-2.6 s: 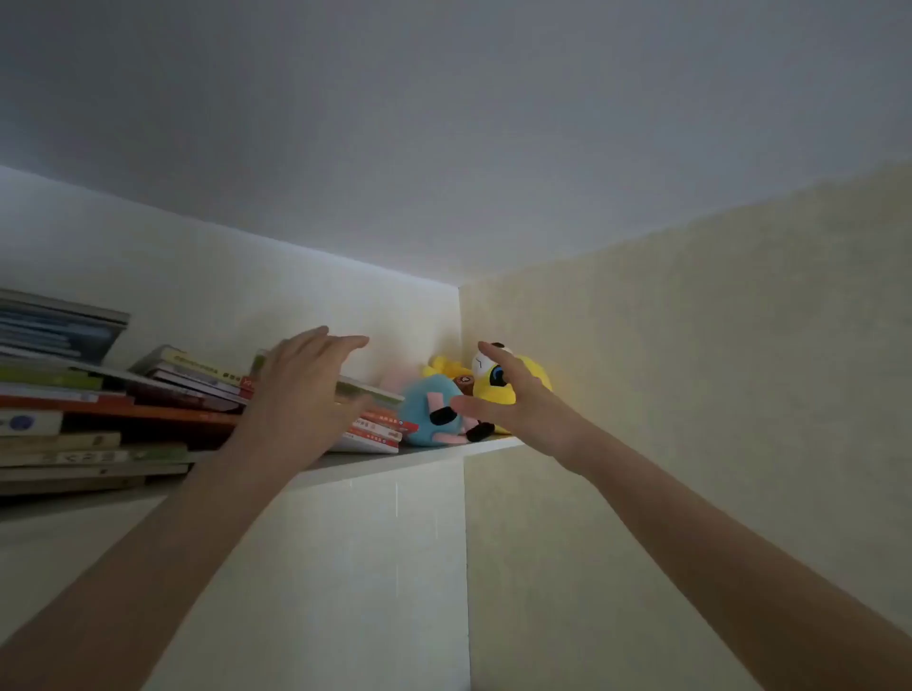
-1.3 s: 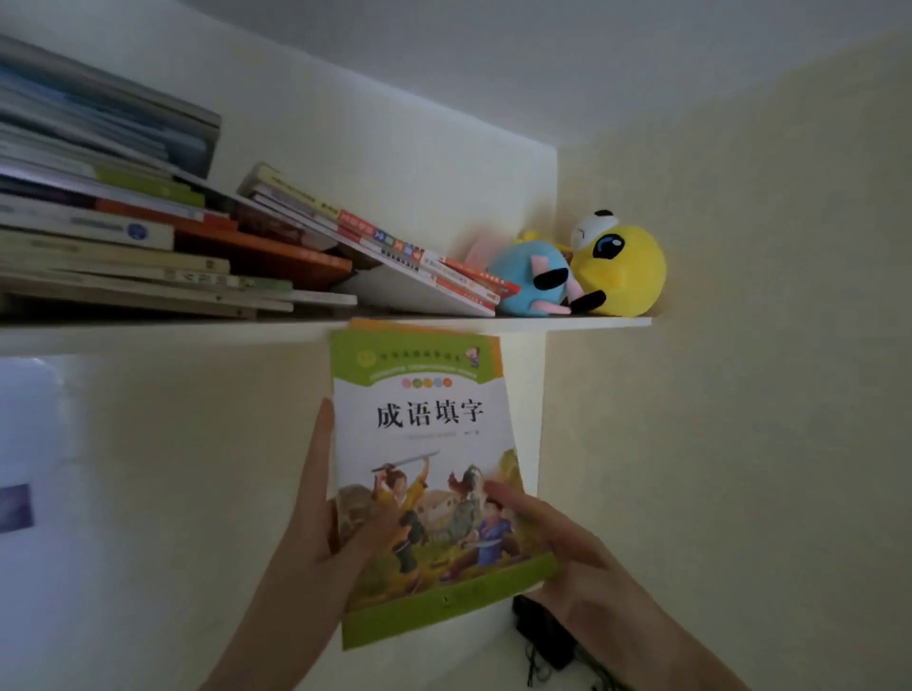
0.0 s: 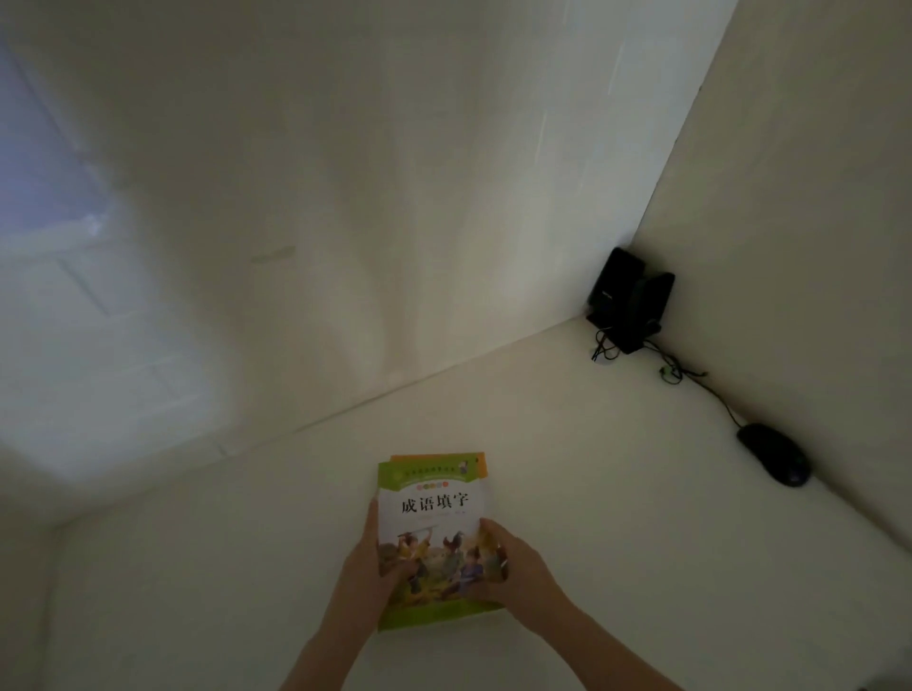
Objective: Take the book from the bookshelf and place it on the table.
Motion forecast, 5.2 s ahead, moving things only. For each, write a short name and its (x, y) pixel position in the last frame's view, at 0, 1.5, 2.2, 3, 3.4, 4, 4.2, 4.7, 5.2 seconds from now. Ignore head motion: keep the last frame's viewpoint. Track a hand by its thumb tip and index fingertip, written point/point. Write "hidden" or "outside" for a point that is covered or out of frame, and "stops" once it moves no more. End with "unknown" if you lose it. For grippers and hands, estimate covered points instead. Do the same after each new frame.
green-covered children's book bundle: (437, 539) hidden hidden hidden (464, 520) (464, 520) (464, 520) (464, 520) hidden
book stack with white lightbulb cover: hidden hidden hidden hidden (792, 164) (607, 516) (591, 550) (650, 550) hidden

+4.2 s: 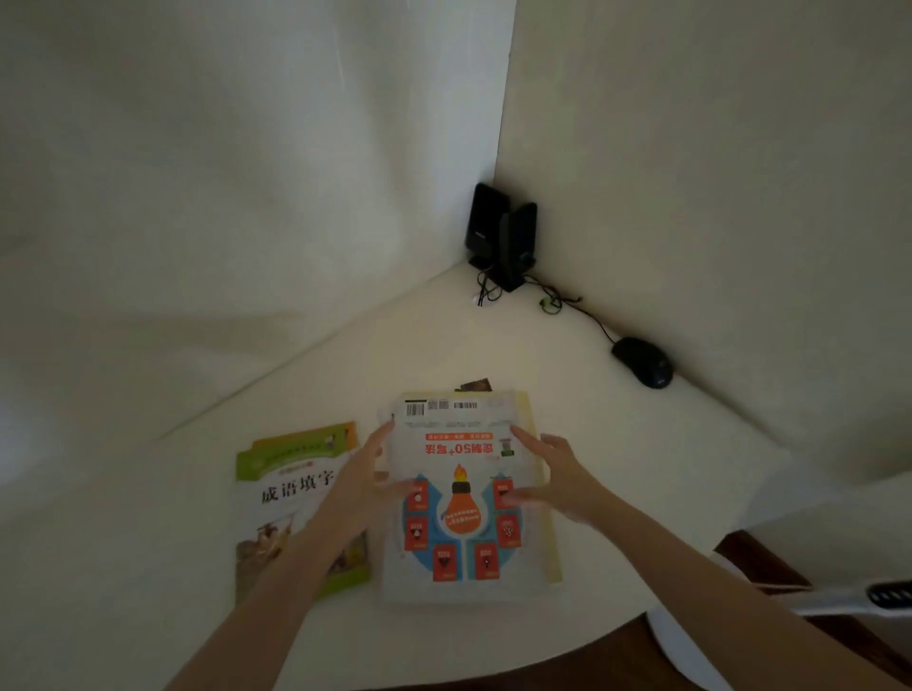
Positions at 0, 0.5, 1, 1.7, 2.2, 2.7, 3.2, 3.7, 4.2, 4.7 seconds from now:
left hand: (427, 484)/(396, 420) (418, 316)/(367, 199) unknown
right hand: (501, 496)/(510, 424) (439, 316)/(472, 189) unknown

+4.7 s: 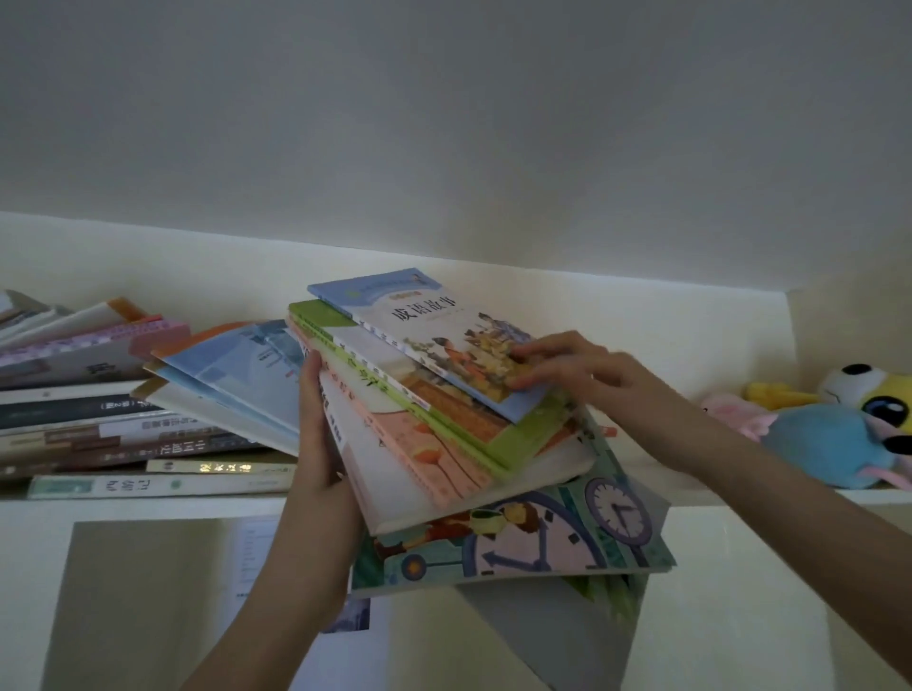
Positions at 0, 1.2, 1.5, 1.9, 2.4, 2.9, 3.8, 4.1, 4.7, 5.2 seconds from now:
stack of teal and blue workbooks: (513, 534) (438, 453) (523, 521) outside outside outside hidden hidden hidden hidden
book stack topped by blue-and-white storybook: (442, 392) (625, 589) (738, 690) outside outside outside hidden hidden hidden hidden
book stack with pale blue and orange covers: (326, 396) (326, 396) (326, 396) (326, 396) (326, 396) (326, 396) (326, 396) (326, 396) (404, 400) (454, 432)
left hand: (405, 412)/(329, 336) outside/(500, 461) outside/(586, 572) outside outside outside outside/(576, 590) (495, 542)/(450, 432) (482, 433)/(396, 364) (505, 415)/(366, 366)
right hand: (534, 384)/(496, 373) (714, 664)/(669, 515) outside/(778, 620) outside outside outside outside/(680, 575) (532, 500)/(557, 403) (481, 425)/(477, 376) (493, 475)/(498, 422)

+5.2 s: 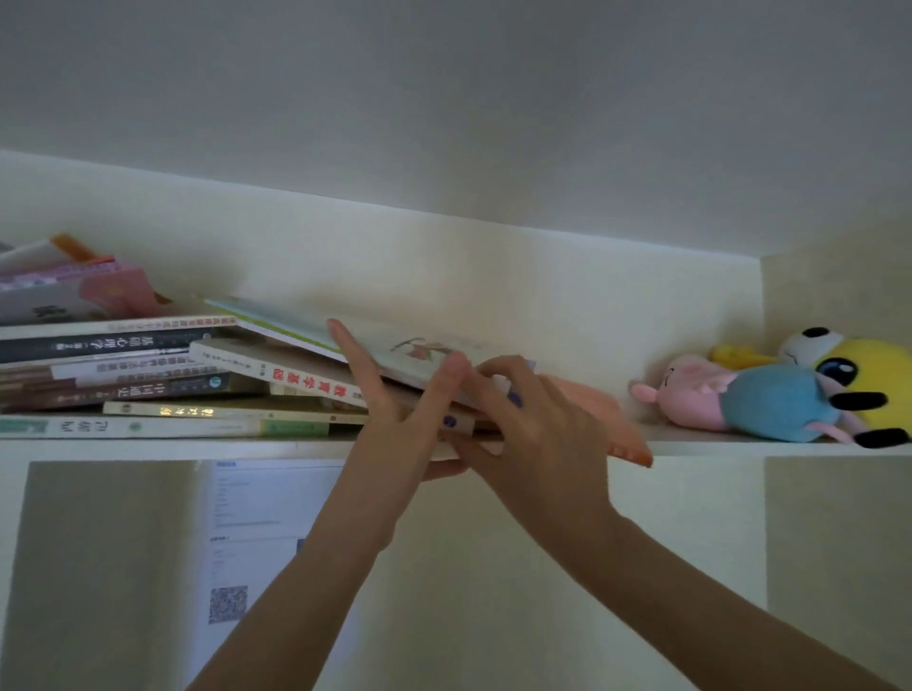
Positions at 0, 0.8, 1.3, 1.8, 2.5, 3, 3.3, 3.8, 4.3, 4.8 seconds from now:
book stack with pale blue and orange covers: (406, 370) (416, 445) (480, 534) (621, 677) outside outside outside stops
stack of tan books: (375, 379) (375, 379) (375, 379) (375, 379) (375, 379) (375, 379) (375, 379) (375, 379) (375, 379) (401, 391)
left hand: (461, 359)/(325, 309) (401, 502)/(315, 400) (468, 635)/(398, 507) outside/(527, 650) outside outside outside outside/(581, 601) (458, 519)/(431, 429) (481, 418)/(414, 345)
right hand: (453, 420)/(459, 369) (518, 454)/(491, 366) (584, 594)/(574, 461) outside/(707, 639) outside outside outside outside/(639, 614) (507, 481)/(529, 390) (470, 419)/(457, 343)

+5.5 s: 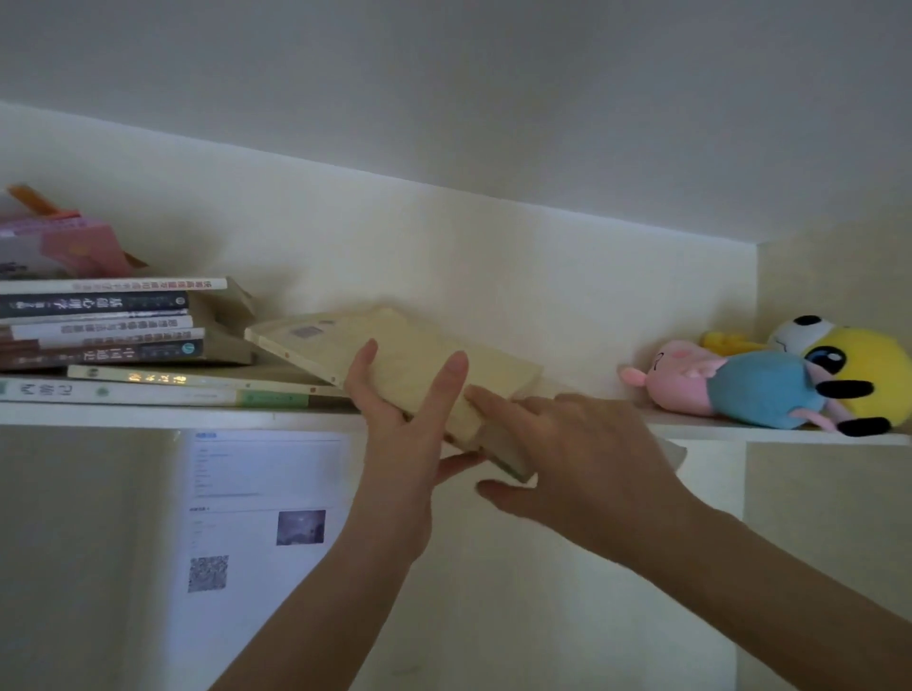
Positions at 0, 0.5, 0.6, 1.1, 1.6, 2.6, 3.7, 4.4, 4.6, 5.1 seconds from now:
stack of tan books: (413, 373) (483, 511) (490, 550) outside outside outside hidden hidden hidden hidden
stack of black, white and brown books: (114, 323) (114, 323) (114, 323) (114, 323) (114, 323) (114, 323) (114, 323) (114, 323) outside outside
left hand: (469, 367)/(383, 323) (468, 563)/(419, 465) (484, 621)/(435, 512) outside/(547, 675) outside outside (485, 515)/(444, 425) (1, 344)/outside outside outside
right hand: (475, 492)/(474, 406) (558, 565)/(547, 477) (565, 606)/(547, 527) outside outside outside (554, 523)/(562, 414) (144, 339)/(198, 238) (138, 337)/(196, 233) (69, 298)/(121, 185)

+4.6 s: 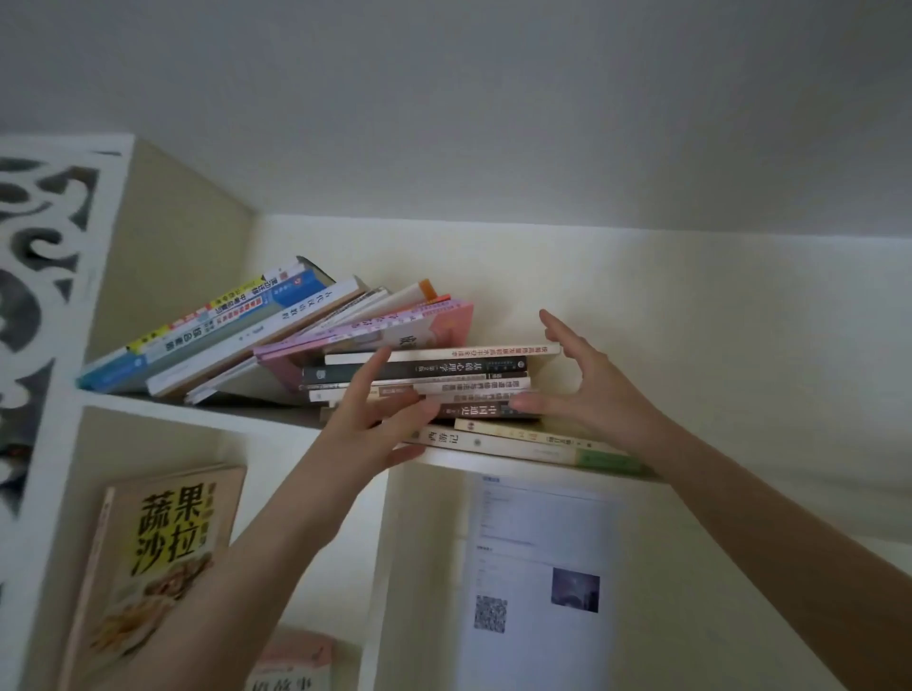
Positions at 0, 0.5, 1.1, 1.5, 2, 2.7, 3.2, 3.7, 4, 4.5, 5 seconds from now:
bundle of magazines and pink books: (373, 331) (373, 331) (379, 319) (373, 325) (389, 330) (492, 339) (582, 354) (658, 357) (670, 359) (693, 399) (660, 443)
left hand: (437, 403)/(400, 330) (393, 373)/(358, 305) (364, 350)/(356, 285) (346, 349)/(341, 282) (359, 348)/(356, 316) (479, 357)/(472, 318) (586, 369)/(581, 332) (676, 371)/(678, 334) (696, 376)/(693, 336) (672, 418)/(722, 382) (635, 473)/(684, 435)
right hand: (508, 400)/(537, 307) (462, 366)/(489, 273) (405, 338)/(388, 287) (392, 324)/(384, 299) (403, 329)/(393, 297) (527, 347)/(515, 307) (643, 370)/(632, 328) (749, 377)/(725, 335) (768, 374)/(749, 340) outside/(871, 379) outside/(807, 330)

